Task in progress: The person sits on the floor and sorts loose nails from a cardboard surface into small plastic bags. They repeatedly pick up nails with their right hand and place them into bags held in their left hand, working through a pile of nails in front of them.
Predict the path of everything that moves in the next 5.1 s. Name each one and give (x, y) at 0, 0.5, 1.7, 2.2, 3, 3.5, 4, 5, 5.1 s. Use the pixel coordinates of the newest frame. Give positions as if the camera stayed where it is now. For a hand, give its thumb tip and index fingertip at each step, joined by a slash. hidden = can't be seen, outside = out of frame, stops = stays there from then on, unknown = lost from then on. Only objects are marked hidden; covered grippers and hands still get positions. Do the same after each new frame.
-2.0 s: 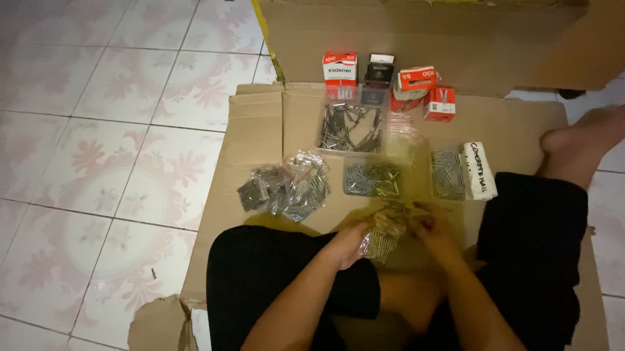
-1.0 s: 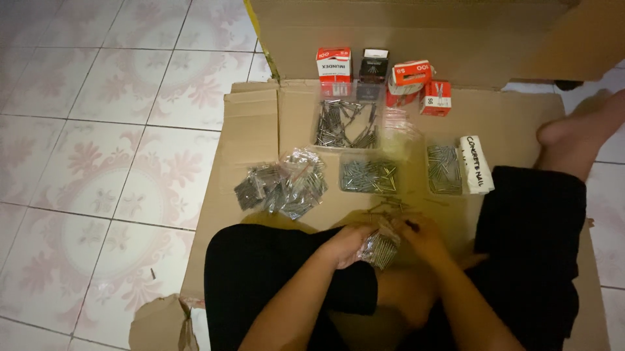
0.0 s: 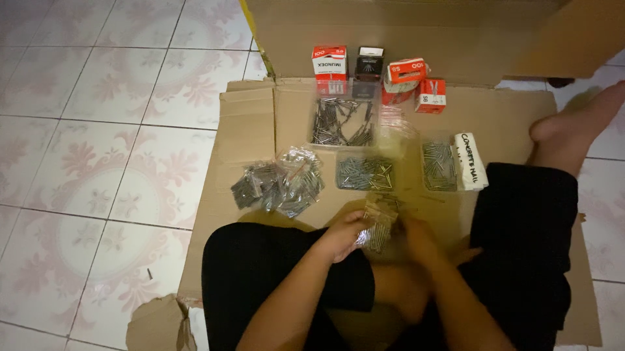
clear plastic bag full of nails: (378, 224) (380, 239) (364, 223) (368, 226) (376, 242) (375, 242) (377, 243) (365, 222) (366, 221)
left hand: (377, 220)/(379, 216) (374, 222)/(381, 230) (375, 218)/(379, 207) (377, 230)/(379, 216) (383, 222)/(381, 230) (376, 221)/(378, 229) (379, 223)/(381, 233) (371, 217)/(376, 211) (371, 217)/(376, 210)
right hand: (398, 225)/(394, 223) (406, 210)/(413, 202) (398, 221)/(405, 213) (415, 205)/(421, 200) (401, 206)/(403, 202) (399, 207)/(401, 206) (390, 212)/(390, 209) (392, 225)/(396, 215) (394, 229)/(390, 221)

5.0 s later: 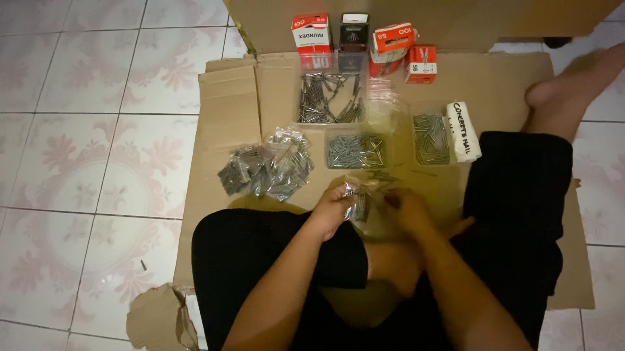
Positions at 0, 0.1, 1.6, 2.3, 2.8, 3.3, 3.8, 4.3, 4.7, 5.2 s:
clear plastic bag full of nails: (357, 202) (358, 201) (377, 227) (373, 214) (329, 184) (245, 168) stops
small clear zip bag: hidden hidden hidden hidden hidden hidden hidden (386, 105) (403, 110) (378, 220)
left hand: (362, 196)/(367, 191) (362, 196)/(366, 189) (381, 232)/(383, 233) (377, 221)/(380, 218) (340, 180)/(334, 174) (313, 197)/(311, 182) (344, 186)/(346, 177) (348, 182)/(348, 183) (340, 180)/(341, 180) (371, 219)/(371, 208)
right hand: (384, 203)/(388, 193) (386, 207)/(383, 199) (376, 204)/(378, 203) (384, 203)/(386, 198) (393, 203)/(396, 187) (390, 209)/(392, 196) (390, 118)/(389, 111) (389, 114)/(395, 113) (405, 112)/(415, 97) (381, 217)/(388, 210)

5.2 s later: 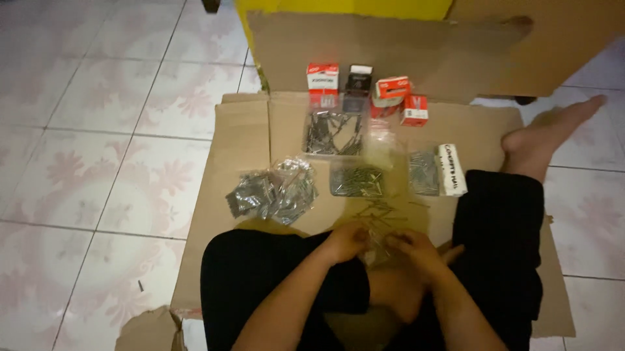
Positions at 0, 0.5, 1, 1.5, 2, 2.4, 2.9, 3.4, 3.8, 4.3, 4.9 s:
small clear zip bag: (377, 244) (374, 242) (369, 239) (371, 229) (352, 213) (355, 221) (357, 225) (360, 235) (360, 233) (366, 235) (370, 225)
left hand: (370, 243)/(370, 233) (359, 234)/(359, 227) (367, 244)/(363, 240) (375, 241)/(372, 212) (358, 219)/(346, 191) (360, 205)/(365, 206) (356, 201)/(371, 214) (367, 221)/(377, 234) (365, 218)/(377, 229) (371, 221)/(371, 235) (368, 215)/(371, 213)
right hand: (381, 240)/(386, 235) (385, 237)/(387, 230) (374, 242)/(375, 236) (377, 231)/(381, 221) (382, 230)/(384, 220) (386, 219)/(387, 214) (391, 217)/(392, 209) (395, 217)/(399, 205) (394, 223)/(400, 210) (391, 230)/(395, 222) (384, 221)/(384, 215)

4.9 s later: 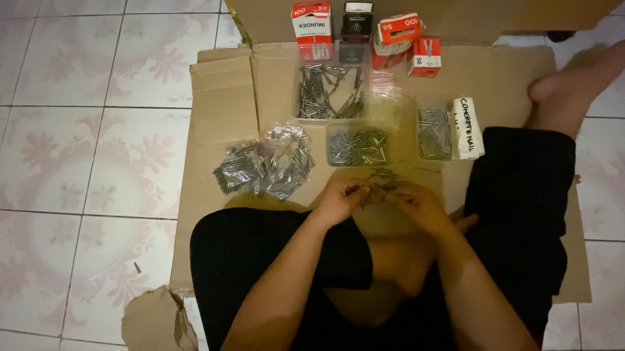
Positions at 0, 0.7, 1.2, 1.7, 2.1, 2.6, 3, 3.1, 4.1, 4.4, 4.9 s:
small clear zip bag: (373, 200) (359, 189) (361, 199) (364, 205) (365, 206) (361, 195) (358, 192) (358, 192) (361, 198) stops
steel nail: hidden hidden hidden hidden hidden hidden hidden hidden (396, 187) (395, 187) (383, 196)
left hand: (371, 190)/(374, 187) (362, 180)/(362, 176) (367, 187)/(366, 183) (371, 196)/(371, 189) (374, 197)/(374, 192) (371, 186)/(373, 182) (368, 188)/(366, 184) (364, 185)/(365, 183) (366, 189)/(366, 187) (364, 189)/(362, 183) (368, 188)/(367, 187)
right hand: (388, 196)/(388, 189) (402, 197)/(396, 192) (404, 191)/(406, 187) (394, 188)/(402, 171) (393, 195)/(398, 178) (390, 193)/(394, 186) (391, 201)/(399, 195) (397, 194)/(404, 188) (405, 181)/(411, 177) (405, 184)/(407, 178) (393, 196)/(393, 186)

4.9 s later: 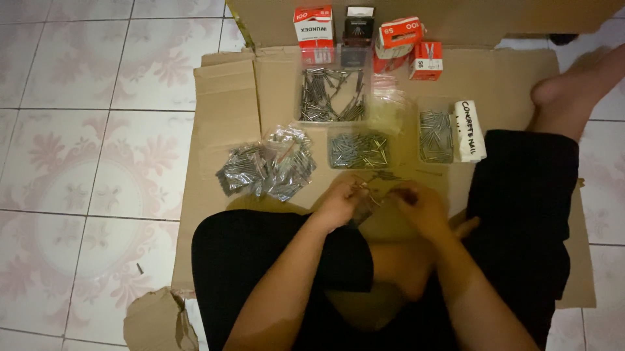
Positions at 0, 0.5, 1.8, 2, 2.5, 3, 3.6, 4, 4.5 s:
small clear zip bag: (364, 203) (365, 204) (364, 205) (364, 205) (363, 202) (362, 204) (399, 245) (439, 284) (382, 311)
long steel nail: hidden hidden hidden hidden hidden hidden (451, 233) (506, 245) (422, 226)
left hand: (370, 189)/(369, 188) (371, 195)/(372, 195) (368, 198)/(369, 191) (370, 197)/(370, 190) (370, 189)/(370, 187) (362, 190)/(363, 185) (403, 225)/(397, 207) (451, 259)/(445, 229) (368, 286)/(353, 268)
right hand: (395, 197)/(395, 187) (378, 205)/(376, 196) (401, 186)/(410, 177) (397, 188)/(405, 180) (411, 194)/(409, 183) (418, 202)/(412, 197) (470, 232)/(481, 214) (557, 245)/(567, 221) (442, 217)/(469, 208)

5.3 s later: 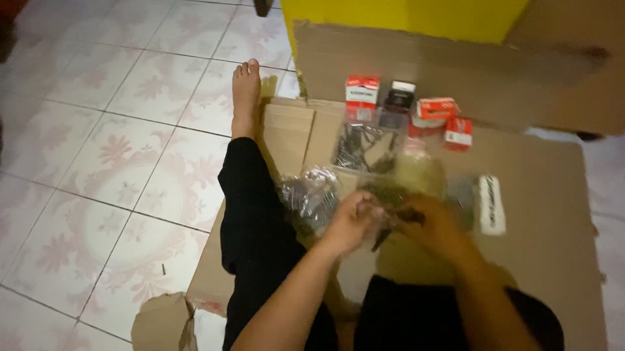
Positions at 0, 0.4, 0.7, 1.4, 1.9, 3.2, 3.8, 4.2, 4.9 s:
small clear zip bag: (382, 225) (382, 222) (373, 212) (364, 222) (363, 220) (382, 218) (387, 224) (388, 218) (399, 205)
left hand: (381, 209)/(377, 205) (385, 211)/(387, 209) (372, 199)/(373, 194) (365, 221)/(366, 204) (366, 221)/(363, 206) (388, 200)/(389, 198) (394, 209)/(396, 209) (393, 203)/(395, 204) (408, 198)/(407, 184)
right hand: (393, 225)/(397, 214) (396, 222)/(397, 214) (395, 230)/(396, 224) (364, 240)/(374, 238) (366, 242)/(373, 240) (422, 202)/(416, 195) (405, 209)/(406, 205) (410, 196)/(412, 195) (406, 229)/(407, 230)

